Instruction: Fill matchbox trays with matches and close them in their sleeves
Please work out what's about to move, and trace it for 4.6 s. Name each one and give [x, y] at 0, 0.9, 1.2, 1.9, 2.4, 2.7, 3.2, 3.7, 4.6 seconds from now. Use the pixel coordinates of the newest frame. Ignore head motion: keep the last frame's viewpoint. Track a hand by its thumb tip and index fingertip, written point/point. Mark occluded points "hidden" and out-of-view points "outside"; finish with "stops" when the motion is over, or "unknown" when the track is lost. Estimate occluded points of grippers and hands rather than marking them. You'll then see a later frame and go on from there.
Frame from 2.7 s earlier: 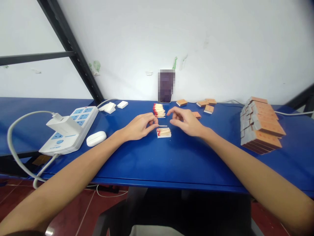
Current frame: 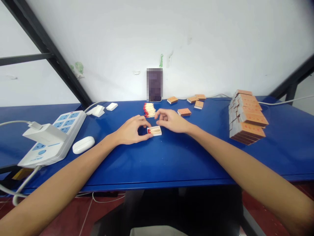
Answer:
left hand: [153, 136]/[152, 130] [145, 123]/[147, 117] [145, 118]/[147, 116] [142, 121]/[146, 120] [143, 119]/[145, 119] [134, 116]/[142, 115] [140, 121]/[143, 121] [144, 123]/[146, 123] [144, 123]/[147, 118]
right hand: [158, 122]/[156, 120] [154, 116]/[154, 117] [153, 117]/[155, 118] [155, 118]/[156, 120] [156, 120]/[156, 122] [156, 119]/[155, 120] [156, 118]/[155, 119] [156, 117]/[156, 119] [155, 116]/[154, 117]

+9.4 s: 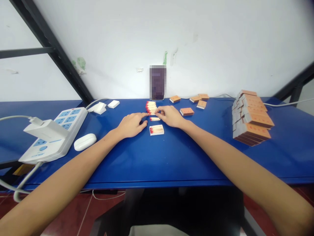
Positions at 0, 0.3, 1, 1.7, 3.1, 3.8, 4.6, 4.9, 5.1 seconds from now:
left hand: [147, 121]/[149, 115] [147, 121]/[150, 114] [147, 122]/[150, 118] [147, 122]/[150, 118] [151, 121]/[151, 122] [152, 120]/[149, 122] stops
right hand: [157, 114]/[155, 115] [157, 115]/[155, 117] [157, 114]/[155, 115] [157, 115]/[156, 117] [155, 120]/[156, 123] [154, 120]/[155, 122] stops

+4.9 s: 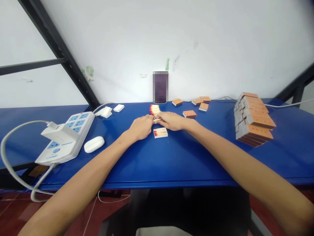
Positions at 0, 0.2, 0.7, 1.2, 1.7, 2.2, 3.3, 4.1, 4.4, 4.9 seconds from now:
small bunch of red-tipped matches: [156, 120] [157, 120] [160, 126] [161, 130] [161, 130] [158, 128] [157, 127] hidden hidden hidden
left hand: [153, 121]/[151, 123] [153, 123]/[152, 124] [158, 128]/[155, 131] [157, 128]/[154, 128] [156, 135]/[152, 133] [154, 129]/[151, 131] [158, 128]/[161, 126] [156, 133]/[155, 128] [157, 130]/[156, 125] [149, 123]/[151, 118]
right hand: [157, 121]/[159, 123] [157, 120]/[161, 124] [162, 128]/[168, 131] [164, 131]/[162, 128] [162, 137]/[156, 126] [156, 135]/[157, 128] [156, 134]/[159, 130] [159, 125]/[158, 127] [165, 118]/[160, 118] [164, 116]/[160, 116]

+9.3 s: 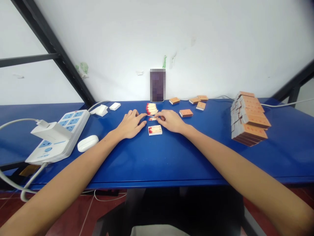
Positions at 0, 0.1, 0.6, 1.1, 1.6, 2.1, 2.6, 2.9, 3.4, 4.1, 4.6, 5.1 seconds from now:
white matchbox tray: [155, 130] [155, 130] [155, 130] [155, 130] [155, 130] [155, 130] [155, 130] [155, 131] [155, 131] [156, 129] [152, 124] [153, 127]
orange matchbox sleeve: [186, 113] [186, 113] [186, 113] [186, 113] [186, 113] [186, 113] [186, 113] [186, 113] [186, 113] [174, 119] [164, 124] [161, 124]
small bunch of red-tipped matches: [153, 119] [153, 119] [153, 119] [153, 122] [155, 123] [155, 122] [154, 129] [155, 130] [154, 129] hidden hidden hidden
left hand: [147, 121]/[148, 115] [147, 122]/[148, 115] [148, 123]/[150, 118] [148, 124]/[151, 122] [149, 123]/[152, 122] [149, 124]/[152, 123] [148, 122]/[151, 122] [152, 129]/[155, 128] [153, 129]/[154, 127] [154, 131]/[156, 123] [154, 128]/[151, 125] [153, 131]/[155, 124]
right hand: [158, 119]/[155, 119] [158, 119]/[155, 118] [158, 119]/[156, 120] [156, 121]/[157, 123] [159, 122]/[162, 122] [159, 122]/[161, 121] [159, 129]/[162, 133] [159, 128]/[162, 133] [157, 133]/[158, 134] [177, 112]/[174, 110] [164, 128]/[157, 119] [160, 131]/[154, 121]

